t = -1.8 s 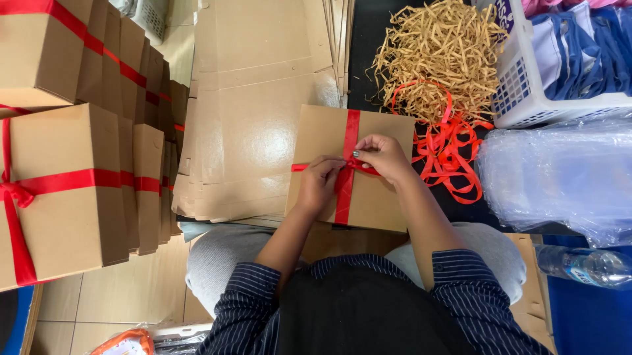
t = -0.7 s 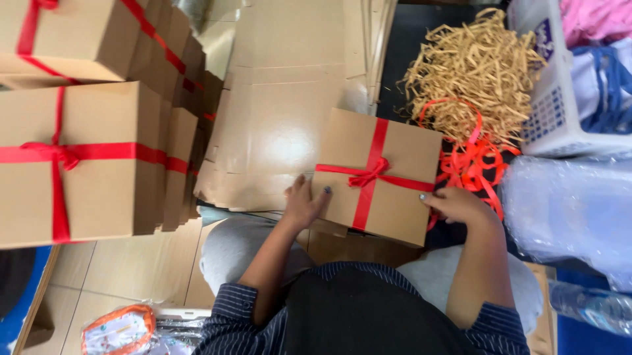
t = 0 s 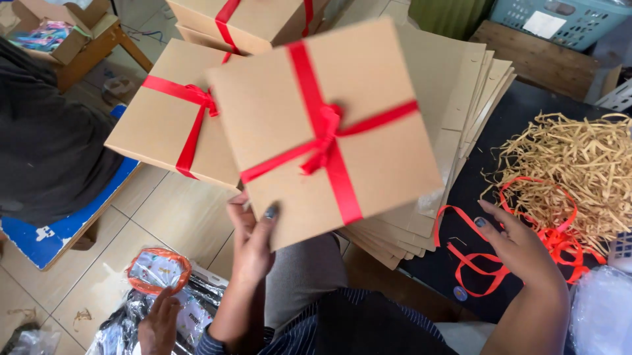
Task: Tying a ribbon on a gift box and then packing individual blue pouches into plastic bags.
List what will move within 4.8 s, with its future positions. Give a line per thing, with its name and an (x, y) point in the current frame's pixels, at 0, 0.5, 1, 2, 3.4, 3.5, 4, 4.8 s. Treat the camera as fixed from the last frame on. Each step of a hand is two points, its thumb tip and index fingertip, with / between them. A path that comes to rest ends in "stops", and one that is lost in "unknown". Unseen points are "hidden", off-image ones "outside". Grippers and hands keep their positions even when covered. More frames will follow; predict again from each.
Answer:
cardboard gift box with red ribbon: (324, 133) (193, 87) (188, 91) (174, 91) (458, 183) stops
left hand: (272, 214)/(254, 194) (214, 184)/(187, 171) (244, 184)/(186, 183) (229, 182)/(197, 165) (445, 233)/(432, 209) (442, 234)/(434, 210) (438, 241)/(434, 218) (431, 247)/(430, 222)
right hand: (482, 224)/(483, 204) (434, 230)/(433, 207) (396, 244)/(391, 215) (468, 275)/(466, 246) outside outside outside outside

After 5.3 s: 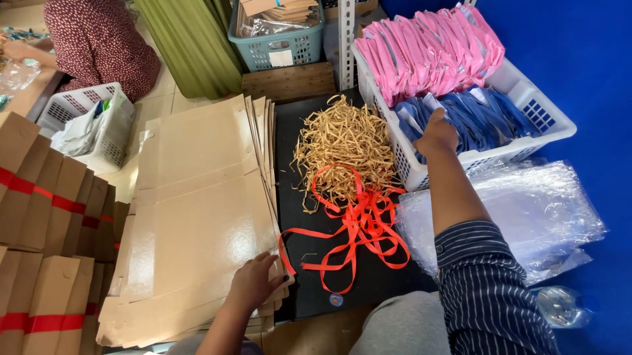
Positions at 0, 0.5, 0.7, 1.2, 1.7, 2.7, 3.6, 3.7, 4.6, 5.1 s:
bunch of blue and white pouches: (423, 120) (430, 122) (432, 111) (321, 110) (265, 178) (261, 187) stops
blue pouch labelled ADEBO: hidden hidden hidden hidden hidden (273, 243) (281, 252) (280, 251) (276, 238) (258, 227)
left hand: (283, 281)/(276, 259) (282, 276)/(275, 255) (281, 274)/(274, 252) (264, 258)/(256, 243) (244, 255)/(239, 240) (246, 234)/(256, 231) (242, 224)/(253, 224) (240, 224)/(249, 224) (234, 226)/(246, 220) (224, 233)/(234, 223)
right hand: (419, 151)/(436, 120) (431, 126)/(449, 104) (451, 104)/(468, 85) (344, 128)/(352, 101) (273, 196)/(269, 192) (279, 234)/(286, 209) (286, 219)/(286, 230) (292, 215)/(290, 225) (282, 231)/(276, 237) (280, 235)/(271, 237)

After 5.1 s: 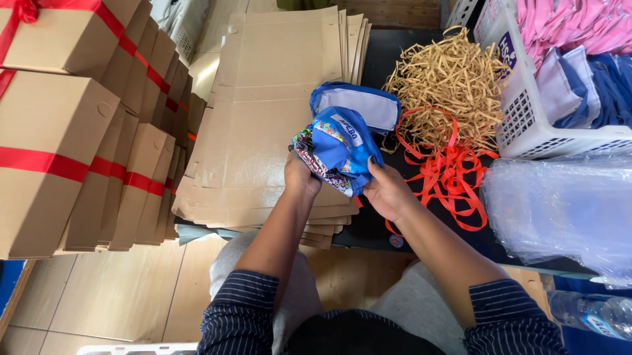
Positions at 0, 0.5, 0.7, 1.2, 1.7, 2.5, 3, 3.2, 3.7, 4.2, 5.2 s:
blue pouch labelled ADEBO: (338, 150) (369, 151) (374, 170) (375, 174) (363, 166) (335, 165) (355, 224) (356, 216) (321, 168) (295, 155) (332, 159)
left hand: (297, 149)/(306, 142) (328, 159)/(337, 154) (330, 195)/(335, 180) (335, 193)/(339, 193) (337, 171)/(320, 164) (304, 142)/(299, 137) (347, 167)/(347, 177) (352, 168)/(352, 176) (276, 139)/(290, 137) (244, 143)/(256, 138) (302, 168)/(284, 160)
right hand: (370, 159)/(358, 159) (412, 144)/(398, 150) (400, 149)/(395, 146) (415, 136)/(409, 156) (423, 132)/(419, 153) (367, 160)/(366, 164) (367, 167)/(360, 160) (373, 167)/(373, 155) (378, 170)/(376, 169) (349, 186)/(360, 159) (366, 167)/(379, 145)

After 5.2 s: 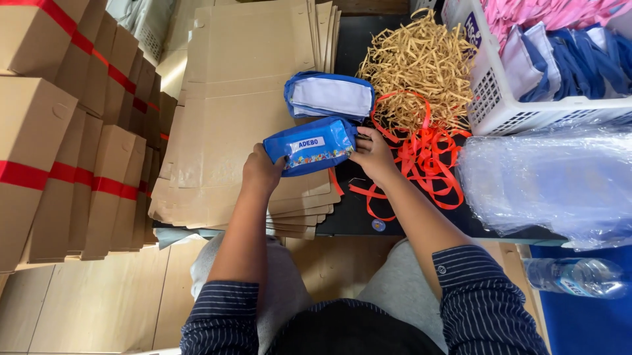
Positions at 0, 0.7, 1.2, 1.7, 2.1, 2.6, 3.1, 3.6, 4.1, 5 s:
bunch of blue and white pouches: (330, 97) (328, 96) (309, 98) stops
blue pouch labelled ADEBO: (310, 146) (318, 165) (309, 188) stops
blue pouch labelled NICO: hidden hidden (342, 96) (319, 145) (325, 160) (347, 174) (338, 157) (324, 143) (329, 137) (340, 153)
blue patterned pouch with white lining: hidden hidden (288, 126) (264, 135) stops
left hand: (282, 159)/(264, 153) (302, 167)/(290, 148) (283, 133)/(278, 121) (280, 128)/(295, 125) (317, 145)/(313, 149) (312, 147)/(314, 148) (301, 135)/(311, 137) (288, 129)/(308, 131) (268, 121)/(302, 122) (303, 148)/(299, 152)
right hand: (347, 154)/(358, 131) (363, 133)/(363, 100) (380, 118)/(373, 118) (356, 159)/(347, 158) (325, 166)/(326, 127) (364, 137)/(358, 152) (375, 134)/(352, 129) (357, 147)/(351, 141) (365, 136)/(358, 140) (374, 140)/(383, 134)

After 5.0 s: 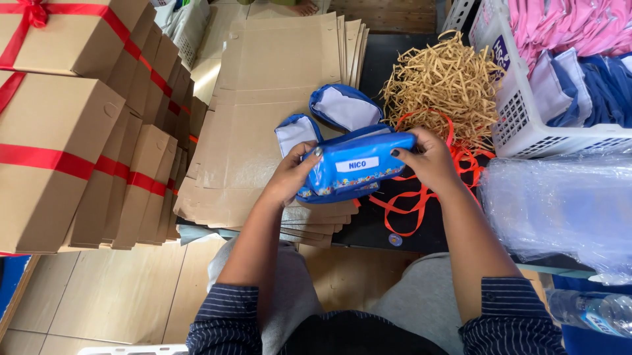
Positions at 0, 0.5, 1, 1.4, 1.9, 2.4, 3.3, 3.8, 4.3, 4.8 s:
blue pouch labelled NICO: (357, 161) (361, 160) (363, 146) (345, 143) (352, 168) (362, 221) (318, 147) (342, 137) (376, 143) (319, 156)
blue patterned pouch with white lining: (297, 135) (297, 135) (297, 135) (297, 135) (297, 135) (297, 135) (297, 135) (297, 135) (286, 137) (354, 137)
left hand: (322, 154)/(318, 158) (327, 168)/(325, 156) (327, 159)/(328, 148) (325, 151)/(314, 142) (319, 148)/(321, 144) (359, 182)/(344, 162) (261, 133)/(267, 134) (283, 136)/(291, 135) (303, 153)/(299, 138) (333, 176)/(324, 167)
right hand: (392, 150)/(401, 144) (391, 159)/(401, 148) (394, 151)/(404, 152) (380, 150)/(382, 159) (389, 161)/(388, 161) (367, 162)/(353, 160) (385, 157)/(383, 155) (378, 143)/(392, 131) (408, 144)/(425, 133) (363, 140)/(374, 127)

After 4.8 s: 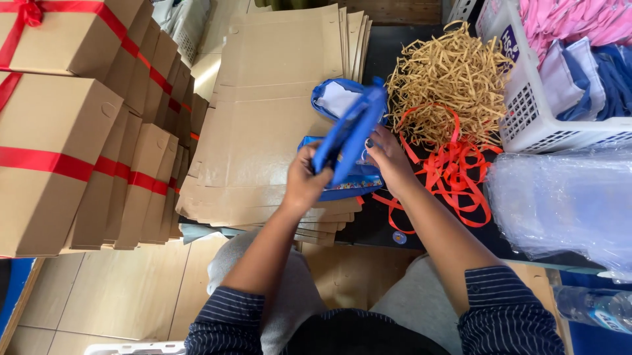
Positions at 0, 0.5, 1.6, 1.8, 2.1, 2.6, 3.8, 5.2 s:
blue patterned pouch with white lining: (351, 133) (352, 162) (375, 177) (377, 176) (388, 185) (356, 149) (362, 153) (359, 156)
left hand: (332, 173)/(322, 163) (348, 177)/(342, 153) (335, 149)/(344, 162) (333, 150)/(347, 156) (348, 179)/(359, 156) (335, 152)/(337, 152) (328, 156)/(336, 157) (296, 137)/(310, 151)
right hand: (361, 136)/(373, 122) (370, 169)/(364, 167) (388, 137)/(388, 155) (395, 133)/(396, 153) (399, 145)/(405, 160) (390, 146)/(389, 134) (390, 146)/(394, 129) (403, 148)/(402, 145)

